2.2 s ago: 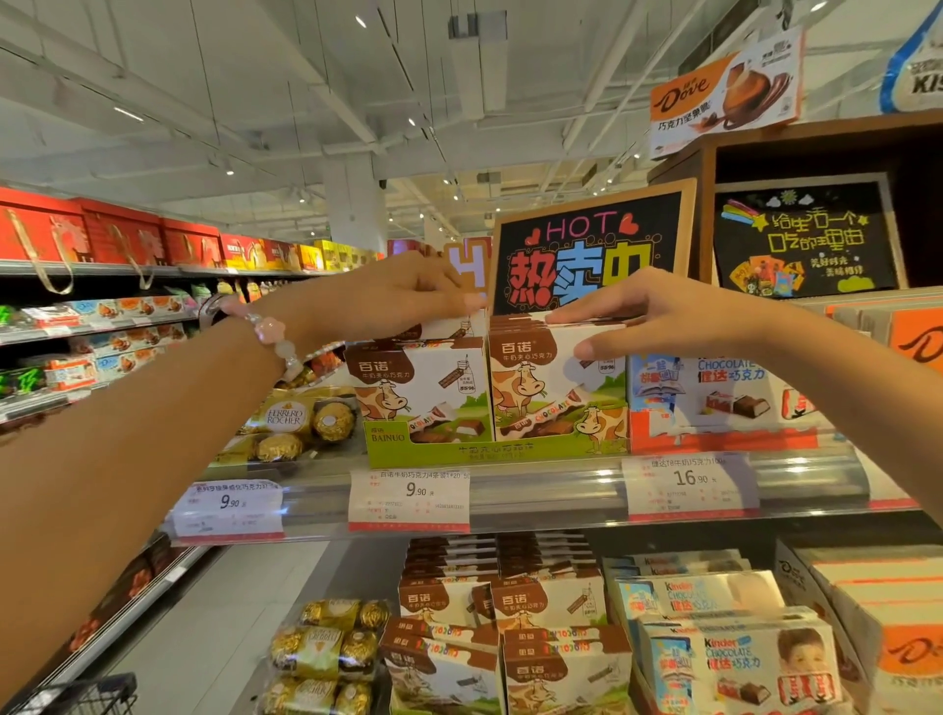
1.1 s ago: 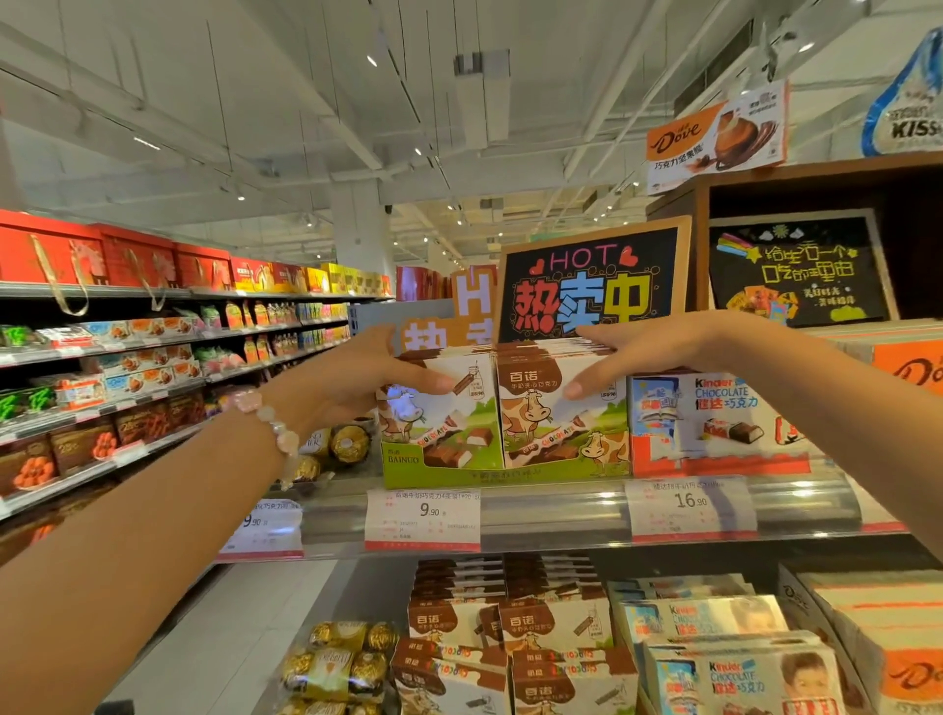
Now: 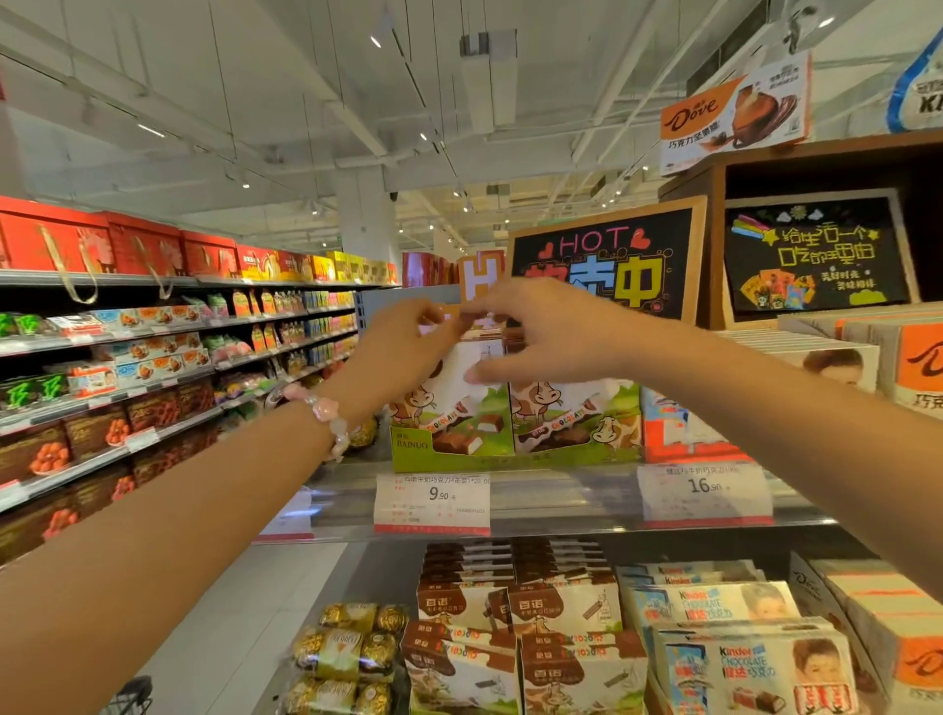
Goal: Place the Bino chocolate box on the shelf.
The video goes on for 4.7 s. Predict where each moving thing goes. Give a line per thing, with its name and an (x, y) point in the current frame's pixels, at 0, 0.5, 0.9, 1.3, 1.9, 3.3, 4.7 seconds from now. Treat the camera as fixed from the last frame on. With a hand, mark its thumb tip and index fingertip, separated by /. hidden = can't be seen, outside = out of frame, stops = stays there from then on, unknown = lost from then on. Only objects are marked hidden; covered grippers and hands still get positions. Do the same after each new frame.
left hand: (472, 307)/(454, 324) (445, 409)/(453, 334) (448, 420)/(466, 323) (444, 414)/(447, 336) (496, 468)/(479, 454) (506, 441)/(490, 454) (439, 337)/(450, 326)
right hand: (459, 364)/(448, 307) (460, 419)/(434, 320) (458, 432)/(427, 330) (477, 428)/(431, 326) (480, 408)/(438, 325) (495, 420)/(446, 323) (540, 322)/(525, 330)

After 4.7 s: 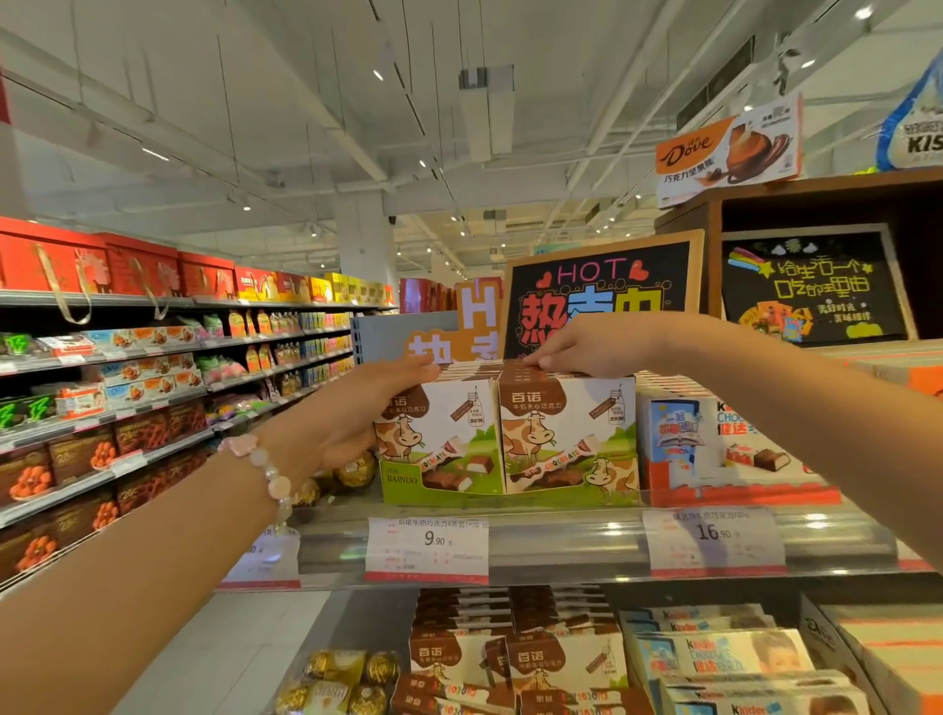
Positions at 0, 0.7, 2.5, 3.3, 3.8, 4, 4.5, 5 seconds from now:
row of Bino chocolate boxes: (454, 671) (454, 671) (454, 671) outside outside outside outside outside
row of Bino chocolate boxes: (569, 671) (569, 671) (569, 671) outside outside stops
left hand: (437, 370)/(448, 359) (472, 358)/(471, 383) (484, 343)/(463, 382) outside/(490, 661) (485, 705)/(483, 643) outside/(505, 658) outside/(504, 629) outside/(523, 638)
right hand: (540, 356)/(524, 363) (539, 352)/(514, 368) (535, 353)/(534, 360) (540, 714)/(519, 611) (548, 637)/(537, 601) (552, 635)/(545, 597) (555, 665)/(540, 631) (561, 679)/(560, 603)

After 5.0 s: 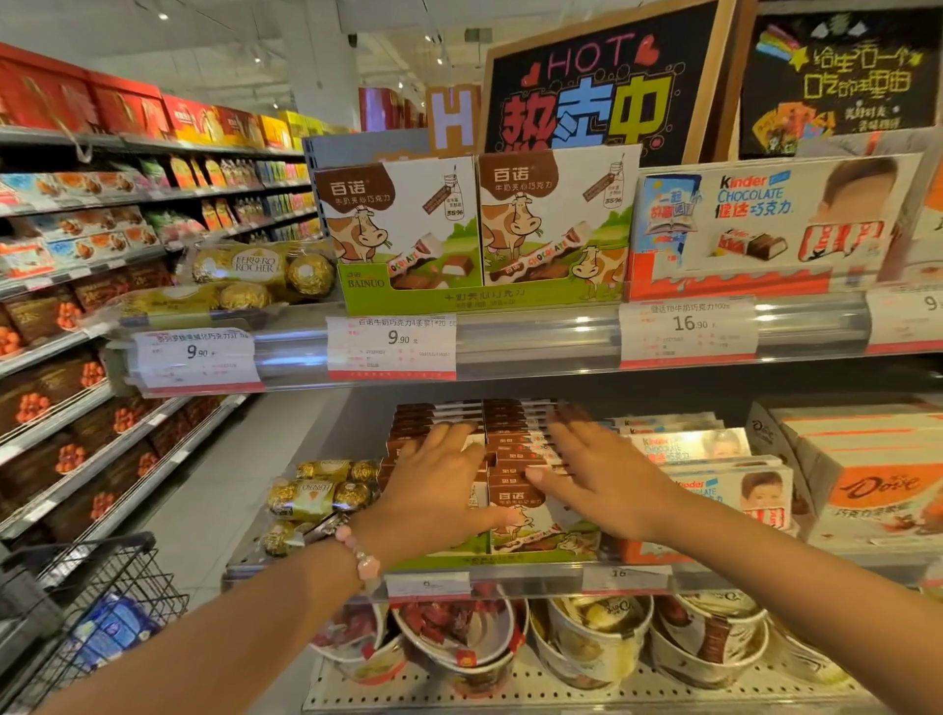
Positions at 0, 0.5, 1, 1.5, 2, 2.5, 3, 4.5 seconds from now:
left hand: (521, 512)/(494, 442) (480, 534)/(488, 436) (467, 524)/(470, 423) (479, 525)/(499, 422) (468, 518)/(481, 439) (467, 524)/(481, 459) (502, 500)/(504, 465) (510, 516)/(499, 424)
right hand: (527, 466)/(530, 411) (529, 441)/(528, 422) (530, 439)/(522, 413) (509, 434)/(520, 407) (503, 434)/(519, 406) (504, 433)/(519, 404) (505, 437)/(525, 413) (562, 390)/(536, 419)

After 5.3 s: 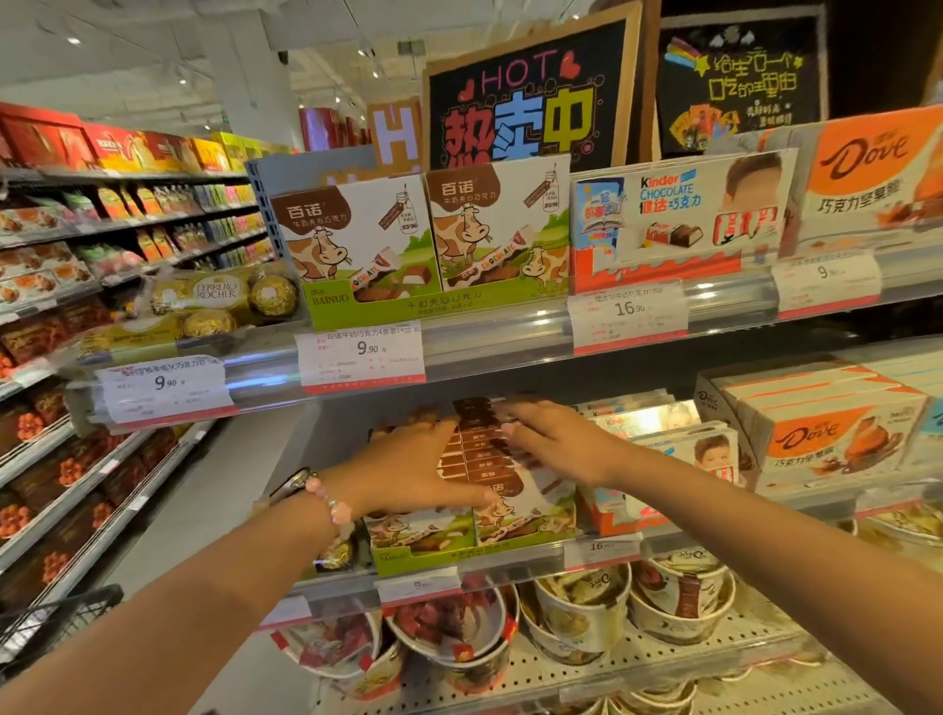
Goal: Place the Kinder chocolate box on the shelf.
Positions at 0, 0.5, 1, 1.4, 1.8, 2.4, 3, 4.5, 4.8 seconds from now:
row of Bino chocolate boxes: (420, 501) (401, 482) stops
row of Kinder chocolate boxes: (660, 460) (662, 466) (656, 465) (656, 468) (651, 459) (641, 466) (638, 462) (621, 465) (618, 463)
left hand: (498, 498)/(473, 425) (642, 486)/(614, 438) (660, 484)/(623, 438) (659, 489)/(616, 432) (650, 486)/(620, 426) (652, 478)/(626, 422) (643, 488)/(605, 401) (634, 466)/(610, 408) (638, 463)/(608, 404)
right hand: (498, 424)/(487, 403) (683, 477)/(648, 425) (691, 471)/(632, 402) (695, 476)/(651, 419) (680, 461)/(636, 414) (652, 402)/(645, 411) (705, 477)/(632, 418) (692, 467)/(647, 422) (689, 466)/(646, 422)

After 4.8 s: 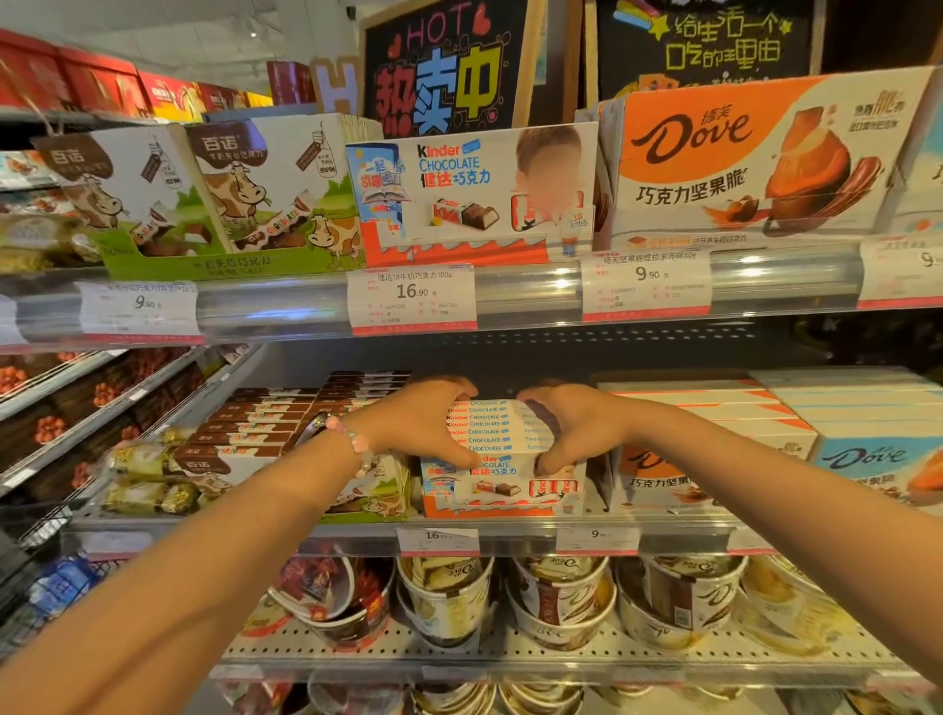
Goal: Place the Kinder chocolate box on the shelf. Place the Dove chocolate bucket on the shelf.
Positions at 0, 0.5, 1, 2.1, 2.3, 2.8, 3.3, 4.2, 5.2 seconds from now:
dark red chocolate wafer bucket: (312, 587) (312, 587) (312, 587) (307, 581) (314, 581) (321, 582) (289, 587) (329, 578) (340, 567)
cream and red chocolate wafer bucket: (195, 574) (195, 574) (195, 574) (195, 574) (195, 574) (200, 573) (170, 575) (202, 589) (206, 576)
left hand: (481, 458)/(482, 394) (464, 455)/(465, 400) (296, 587)/(294, 597) (298, 600)/(278, 590) (300, 607)/(288, 592) (212, 591)/(241, 595) (174, 590)/(193, 591) (194, 622)/(171, 598) (241, 603)/(179, 547)
right hand: (532, 470)/(511, 419) (523, 474)/(500, 388) (377, 580)/(354, 580) (338, 587)/(352, 589) (350, 592)/(360, 594) (354, 596)/(366, 595) (326, 588)/(334, 597) (331, 615)/(359, 583) (300, 599)/(385, 540)

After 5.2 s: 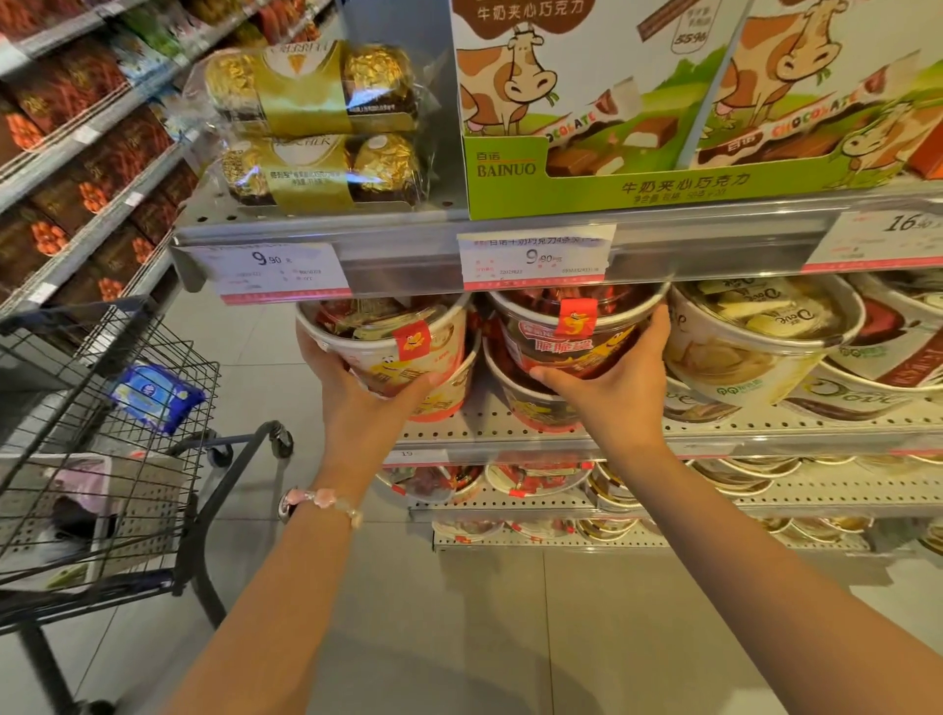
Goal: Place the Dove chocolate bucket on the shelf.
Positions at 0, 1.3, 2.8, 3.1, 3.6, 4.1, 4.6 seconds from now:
cream and red chocolate wafer bucket: (387, 342) (395, 338) (441, 332) stops
cream Dove chocolate bucket: (759, 336) (759, 336) (788, 339) (792, 335) (784, 333) (773, 333) (771, 330)
brown and white Dove chocolate bucket: (899, 327) (899, 327) (935, 320) (908, 319) (927, 324) (917, 318) (915, 322)
left hand: (440, 377)/(327, 309) (452, 363)/(333, 329) (776, 388)/(772, 302) (803, 370)/(769, 315) (845, 348)/(776, 302) (773, 366)/(766, 299) (773, 363)/(743, 293)
right hand: (529, 367)/(638, 288) (541, 370)/(634, 300) (934, 332)/outside (909, 335)/(925, 299) (942, 345)/outside (901, 330)/(900, 287) outside

